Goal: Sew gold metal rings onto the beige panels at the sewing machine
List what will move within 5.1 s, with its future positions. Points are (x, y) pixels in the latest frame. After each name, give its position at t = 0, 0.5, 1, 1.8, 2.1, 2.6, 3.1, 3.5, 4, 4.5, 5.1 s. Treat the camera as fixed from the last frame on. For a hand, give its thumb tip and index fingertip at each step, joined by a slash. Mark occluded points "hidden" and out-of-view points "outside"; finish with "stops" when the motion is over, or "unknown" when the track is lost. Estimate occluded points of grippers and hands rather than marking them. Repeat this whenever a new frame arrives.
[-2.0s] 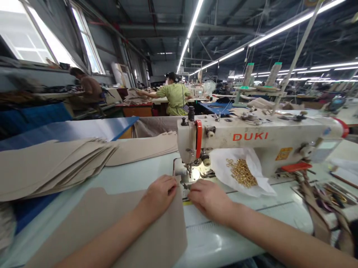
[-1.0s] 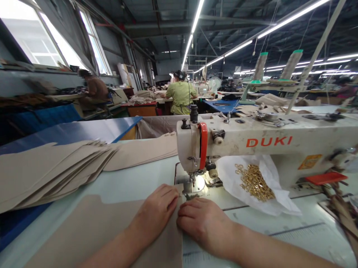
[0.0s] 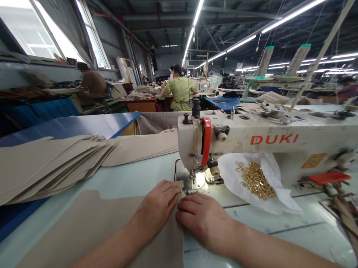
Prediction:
beige fabric panel: (112, 229) (113, 229) (108, 233) (119, 227) (134, 214) (140, 203) (141, 208) (136, 218) (135, 216) (138, 209) (140, 206)
left hand: (181, 192)/(182, 199) (180, 192)/(182, 197) (178, 193)/(181, 198) (187, 192)/(192, 194) (193, 184)/(196, 189) (194, 178)/(196, 183) (193, 179)/(195, 183) (191, 182)/(196, 183) (187, 192)/(195, 183) stops
right hand: (179, 225)/(183, 226) (179, 224)/(182, 227) (180, 214)/(180, 212) (190, 209)/(190, 204) (196, 201)/(196, 197) (196, 194)/(194, 192) (196, 196)/(195, 193) (197, 200)/(197, 199) (194, 204)/(196, 202) (195, 201)/(195, 200) (194, 200)/(195, 199)

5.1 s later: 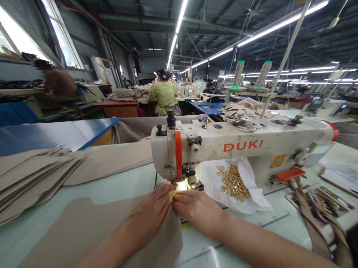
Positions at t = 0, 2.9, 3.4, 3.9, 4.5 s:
beige fabric panel: (109, 232) (108, 165) stops
beige fabric panel: (14, 175) outside outside outside outside
left hand: (168, 203)/(176, 193) outside outside/(58, 257) outside outside/(146, 263)
right hand: (174, 213)/(176, 212) (163, 245)/(154, 249) (165, 246)/(151, 239) (161, 248)/(153, 251) (160, 260)/(152, 258)

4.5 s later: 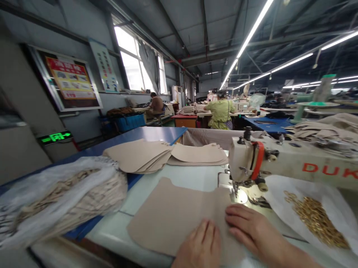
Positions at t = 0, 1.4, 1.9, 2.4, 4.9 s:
beige fabric panel: (182, 220) (192, 225) (182, 223) (200, 205) (204, 197)
small beige fabric tab: hidden (66, 184) (143, 184) (202, 184) (229, 188)
left hand: (213, 242)/(217, 229) (75, 173)/(73, 182) unknown
right hand: (232, 229)/(224, 225) (233, 231)/(224, 222) (235, 226)/(226, 224) (237, 230)/(234, 226) (293, 193)/(282, 191)

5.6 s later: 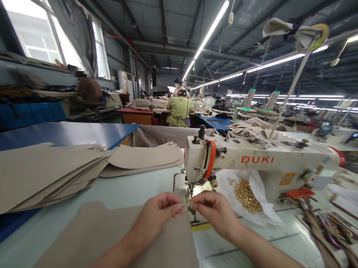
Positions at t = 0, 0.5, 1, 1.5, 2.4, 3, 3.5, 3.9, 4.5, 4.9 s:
beige fabric panel: (120, 240) (120, 240) (120, 240) (120, 240) (120, 240) (120, 240) (120, 240) (120, 240) (120, 240) (120, 247)
small beige fabric tab: (183, 204) (184, 206) (181, 206) (182, 211) stops
gold metal ring: (191, 203) (187, 204) (182, 205) (185, 209) (186, 209) stops
left hand: (184, 206)/(180, 206) (184, 208)/(181, 207) (182, 203)/(178, 206) (187, 210)/(183, 210) (183, 213)/(179, 211) (187, 213)/(184, 206) (184, 211)/(182, 211) (184, 210)/(185, 214) (183, 212)/(184, 217) (179, 203)/(184, 196)
right hand: (193, 207)/(190, 206) (189, 208)/(188, 205) (184, 207)/(184, 206) (185, 209)/(187, 209) (190, 213)/(188, 214) (191, 212)/(190, 214) (187, 211)/(187, 213) (188, 209)/(187, 214) (190, 211)/(187, 219) (194, 213)/(192, 218)

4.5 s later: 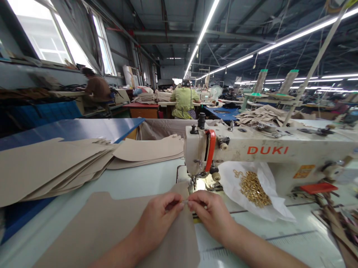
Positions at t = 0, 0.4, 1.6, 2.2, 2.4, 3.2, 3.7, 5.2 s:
beige fabric panel: (124, 232) (123, 236) (121, 249) (122, 244) (119, 241) (121, 236) (122, 235) (139, 215)
left hand: (183, 204)/(184, 209) (179, 196)/(184, 189) (183, 204)/(187, 211) (183, 203)/(186, 210) (183, 203)/(186, 211) (186, 199)/(188, 207) (187, 199)/(189, 207) (195, 189)/(199, 192)
right hand: (190, 204)/(187, 211) (195, 205)/(193, 211) (190, 202)/(192, 209) (203, 241)/(197, 237) (192, 235)/(194, 231) (189, 230)/(192, 233) (190, 229)/(192, 234) (197, 206)/(197, 203)

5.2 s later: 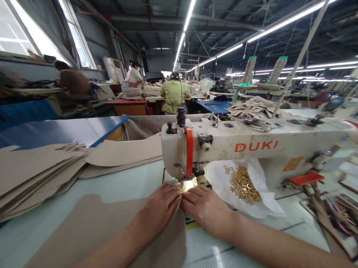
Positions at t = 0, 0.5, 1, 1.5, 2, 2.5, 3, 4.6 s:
beige fabric panel: (115, 232) (119, 224) (120, 223) (113, 237) (114, 238) (116, 229) (117, 232) (37, 83)
left hand: (180, 195)/(186, 197) (181, 189)/(184, 192) (181, 188)/(185, 191) (177, 197)/(184, 191) (177, 200)/(184, 195) (178, 197)/(185, 190) (178, 196)/(184, 190) (30, 148)/(52, 122)
right hand: (183, 212)/(184, 209) (186, 205)/(183, 202) (185, 205)/(183, 203) (183, 217)/(182, 213) (183, 217)/(183, 213) (184, 212)/(183, 208) (183, 212)/(181, 208) (170, 248)/(160, 238)

